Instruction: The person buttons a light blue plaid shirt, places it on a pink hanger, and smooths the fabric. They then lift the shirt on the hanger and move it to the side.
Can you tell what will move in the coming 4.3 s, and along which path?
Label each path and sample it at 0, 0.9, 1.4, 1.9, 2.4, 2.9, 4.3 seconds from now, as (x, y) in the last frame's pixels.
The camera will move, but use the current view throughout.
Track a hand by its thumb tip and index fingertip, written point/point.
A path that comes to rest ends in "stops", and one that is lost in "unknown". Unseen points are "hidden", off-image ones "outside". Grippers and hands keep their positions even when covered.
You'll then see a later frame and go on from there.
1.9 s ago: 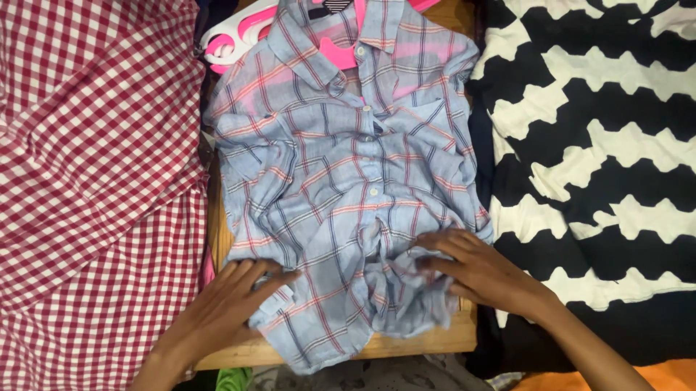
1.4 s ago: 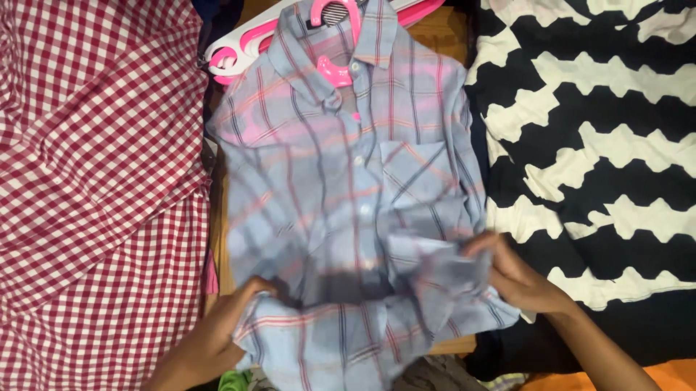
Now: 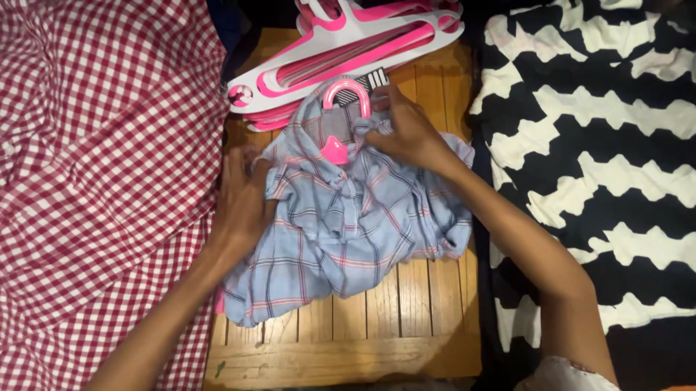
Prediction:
light blue plaid shirt: (346, 217) (355, 238) (348, 231) (344, 220) (346, 207) (371, 214) (390, 226)
pink plastic hanger: (335, 148) (364, 173) (324, 158) (302, 155) (292, 128) (324, 164) (438, 174)
left hand: (272, 192)/(269, 169) (266, 255)/(286, 224) (256, 247)/(260, 215) (230, 251)/(243, 220) (239, 210)/(235, 203) (242, 224)/(240, 214) (272, 198)/(263, 204)
right hand: (369, 136)/(375, 96) (408, 122)/(405, 110) (408, 183)/(403, 167) (403, 168)/(398, 191) (435, 199)/(426, 206) (509, 151)/(498, 167) (516, 176)/(514, 185)

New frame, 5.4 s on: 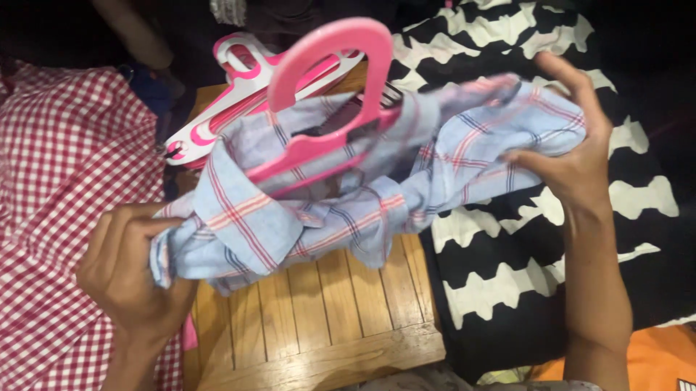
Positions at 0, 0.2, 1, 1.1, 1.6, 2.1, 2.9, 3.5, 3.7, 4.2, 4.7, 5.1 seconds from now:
light blue plaid shirt: (364, 206) (403, 205) (534, 146) (514, 140) (482, 109) (463, 110) (541, 113) (527, 175) (524, 181) (528, 185) (522, 185) (523, 187)
pink plastic hanger: (326, 141) (394, 139) (554, 40) (538, 34) (495, 6) (469, 16) (477, 54) stops
left hand: (195, 229)/(178, 228) (250, 219)/(236, 218) (453, 93)/(465, 78) (443, 84)/(460, 62) (422, 32)/(423, 22) (405, 47)/(409, 19) (600, 105)/(568, 113) (498, 320)/(524, 295) (510, 334)/(514, 315) outside/(563, 336) (595, 371)/(591, 359) (561, 362)/(570, 339)
right hand: (500, 159)/(545, 58) (570, 129)/(606, 80) (686, 75)/outside (661, 62)/(693, 35) (592, 22)/(606, 25) (551, 35)/(565, 32) outside (688, 235)/(658, 224) (684, 242)/(654, 228) outside/(668, 242) outside outside

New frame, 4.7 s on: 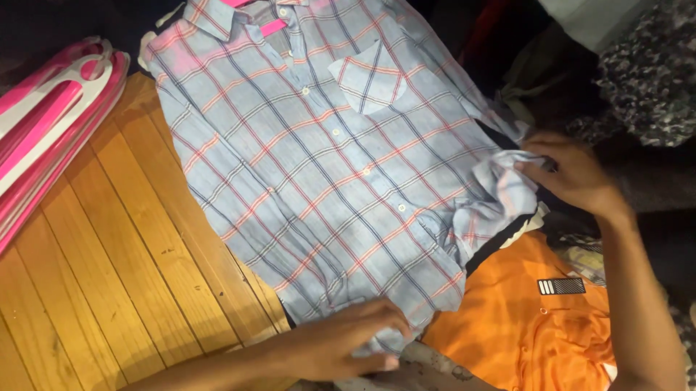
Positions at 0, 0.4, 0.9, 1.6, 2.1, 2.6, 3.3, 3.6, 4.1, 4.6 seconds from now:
light blue plaid shirt: (343, 163) (340, 165) (337, 167) (340, 168) (344, 167) (349, 165) (342, 172) (334, 150) stops
left hand: (394, 364)/(407, 341) (395, 346)/(408, 313) (395, 343)/(405, 323) (395, 348)/(405, 332) (426, 249)/(447, 249) (441, 297)/(462, 305) (454, 274)/(465, 250) (352, 192)/(353, 169) (216, 86)/(197, 56) (187, 46)/(178, 18)
right hand: (519, 167)/(518, 149) (505, 192)/(500, 141) (499, 231)/(478, 223) (551, 212)/(549, 216) (495, 235)/(489, 208) (470, 242)/(469, 256) (502, 254)/(496, 253) (451, 190)/(447, 180) (349, 69)/(341, 41) (315, 32)/outside

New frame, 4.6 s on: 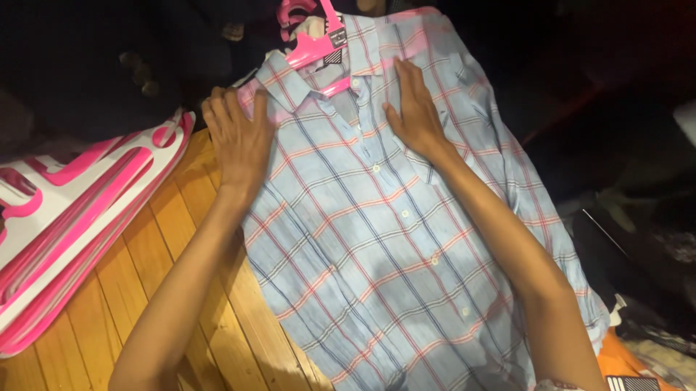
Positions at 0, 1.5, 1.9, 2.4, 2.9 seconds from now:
left hand: (259, 114)/(256, 91) (265, 26)/(257, 33) (273, 121)/(267, 110) (320, 96)/(308, 59) (334, 181)/(319, 144)
right hand: (385, 103)/(396, 58) (383, 114)/(380, 77) (378, 113)/(370, 81) (378, 113)/(372, 80) (368, 130)/(361, 111)

